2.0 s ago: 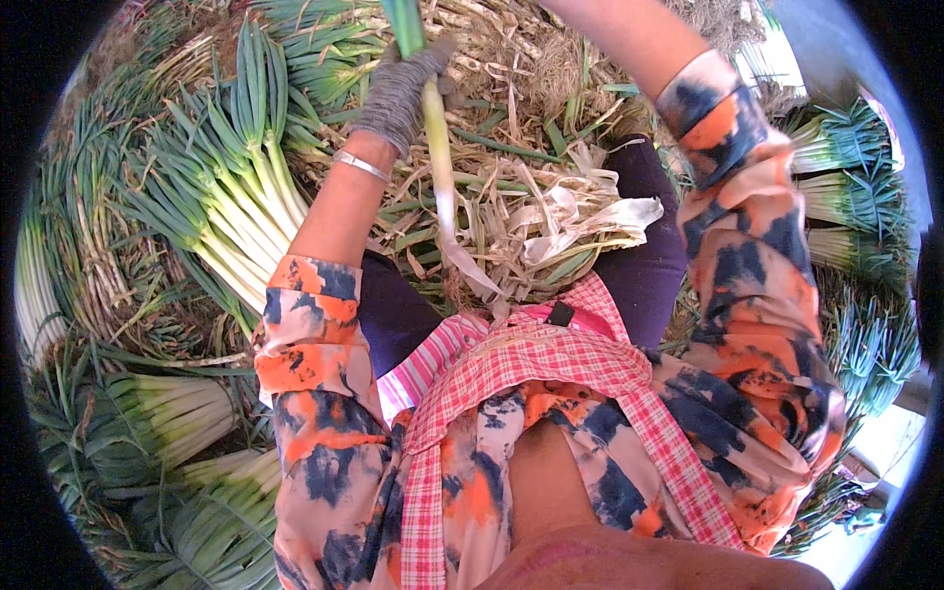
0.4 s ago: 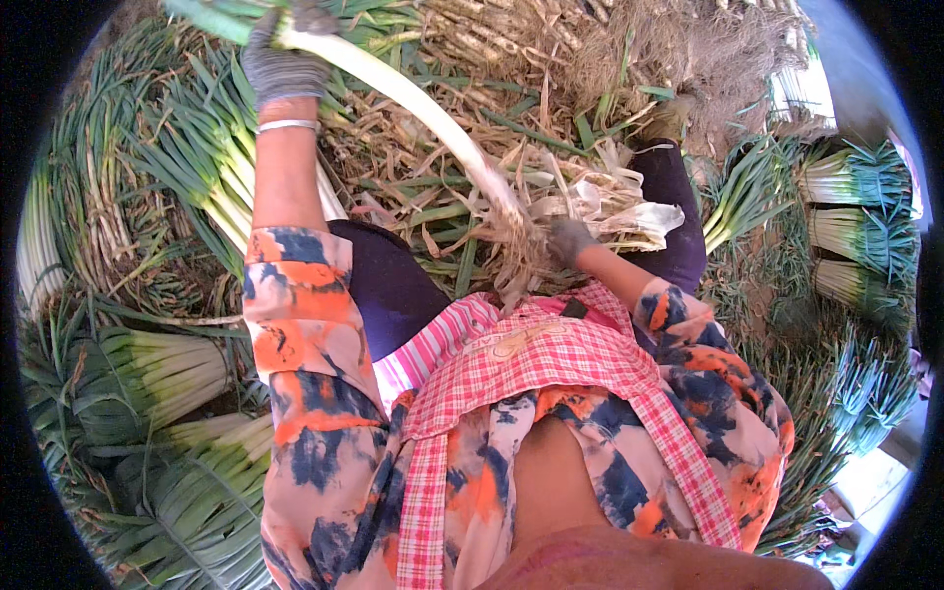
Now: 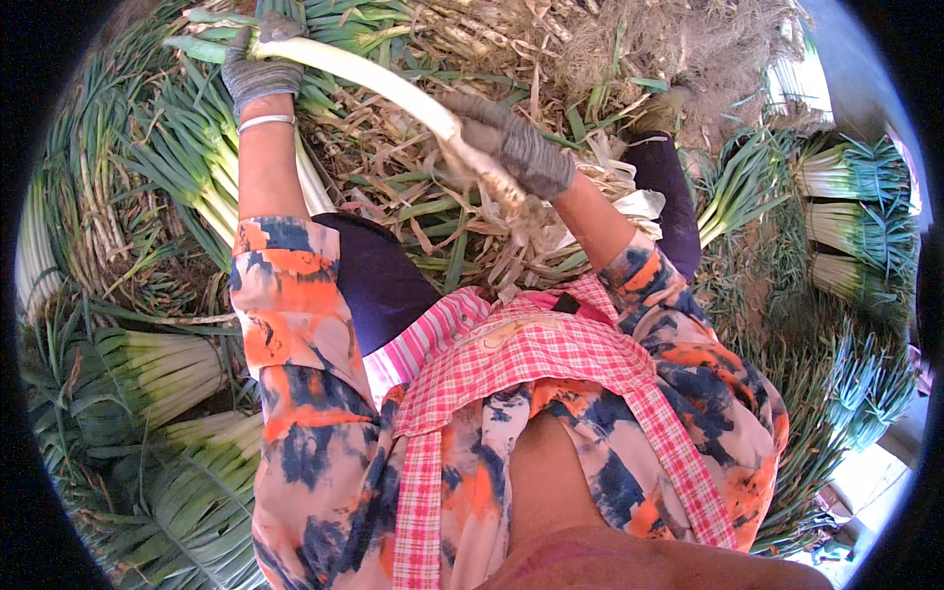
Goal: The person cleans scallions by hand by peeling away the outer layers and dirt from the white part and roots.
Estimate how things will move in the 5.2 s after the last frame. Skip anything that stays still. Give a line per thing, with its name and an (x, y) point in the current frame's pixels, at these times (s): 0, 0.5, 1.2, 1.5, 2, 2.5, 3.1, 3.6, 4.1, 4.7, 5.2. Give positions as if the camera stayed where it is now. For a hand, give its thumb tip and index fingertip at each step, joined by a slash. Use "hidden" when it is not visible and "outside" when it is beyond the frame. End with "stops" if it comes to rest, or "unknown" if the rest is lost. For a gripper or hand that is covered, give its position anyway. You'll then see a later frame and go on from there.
scallion with long white stalk: (344, 63) (298, 102) (306, 86) (299, 58) (308, 51) (375, 36) (398, 52) (400, 60) (388, 70) (328, 65) (334, 33)
left hand: (236, 36)/(257, 24) (192, 94)/(205, 88) (200, 84)/(216, 80) (212, 60)/(232, 50) (225, 23)/(255, 9) outside outside outside outside/(368, 2) (248, 19)/(254, 28) (242, 6)/outside
right hand: (478, 146)/(456, 120) (576, 194)/(582, 182) (570, 143)/(577, 140) (466, 95)/(485, 68) (429, 124)/(440, 97) (352, 55)/(351, 8) (377, 16)/(390, 11) (382, 46)/(383, 20) (543, 243)/(538, 235) (564, 233)/(558, 222) (475, 154)/(470, 96)

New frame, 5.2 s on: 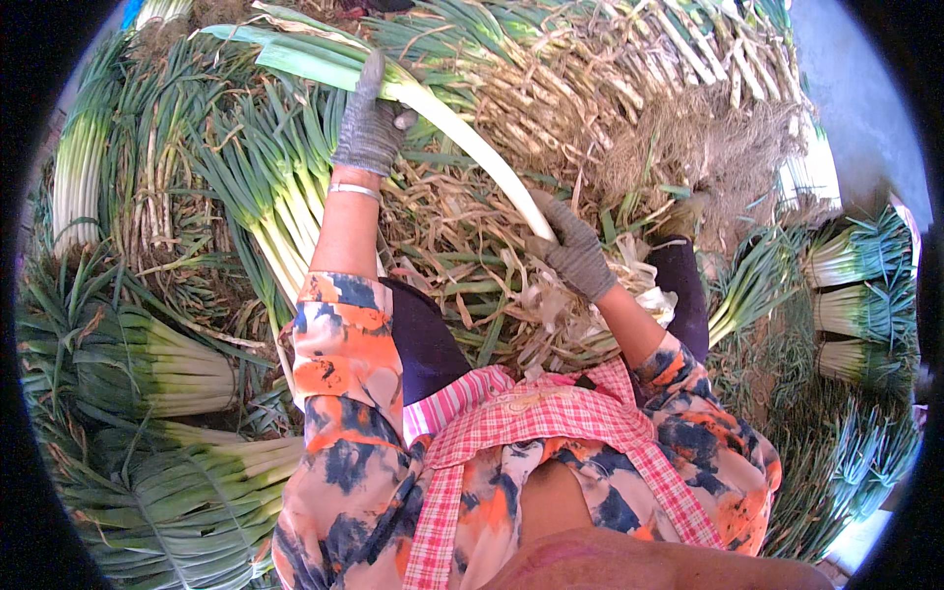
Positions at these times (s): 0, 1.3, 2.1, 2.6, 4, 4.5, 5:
scallion with long white stalk: (440, 115) (415, 148) (419, 190) (405, 195) (299, 196) (285, 217) (354, 185)
left hand: (372, 62)/(394, 64) (350, 70)/(359, 73) (330, 95)/(346, 92) (340, 100)/(349, 107) (223, 106)/(234, 103) (303, 221)/(281, 211) (326, 280)/(299, 266)
right hand: (531, 244)/(534, 194) (543, 257)/(543, 249) (553, 308)/(544, 284) (620, 370)/(617, 366) (429, 295)/(412, 258) (340, 308)/(337, 282) (436, 320)/(431, 308)

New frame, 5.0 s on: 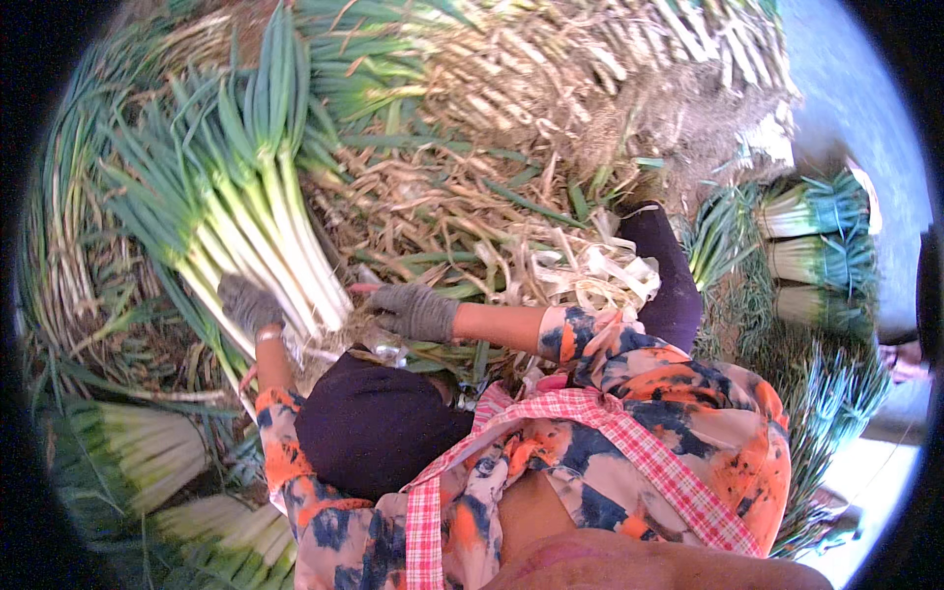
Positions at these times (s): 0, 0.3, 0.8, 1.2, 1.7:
scallion with dry brown skin: hidden hidden (526, 33) (615, 39) (510, 138)
left hand: (256, 284)/(227, 272) (245, 287)/(214, 289) (252, 292)/(221, 289) (252, 280)/(222, 273) (484, 81)/(462, 76)
right hand: (378, 321)/(371, 309) (471, 145)/(470, 139) (558, 57)/(562, 52) (669, 141)/(674, 136) (553, 273)/(538, 270)

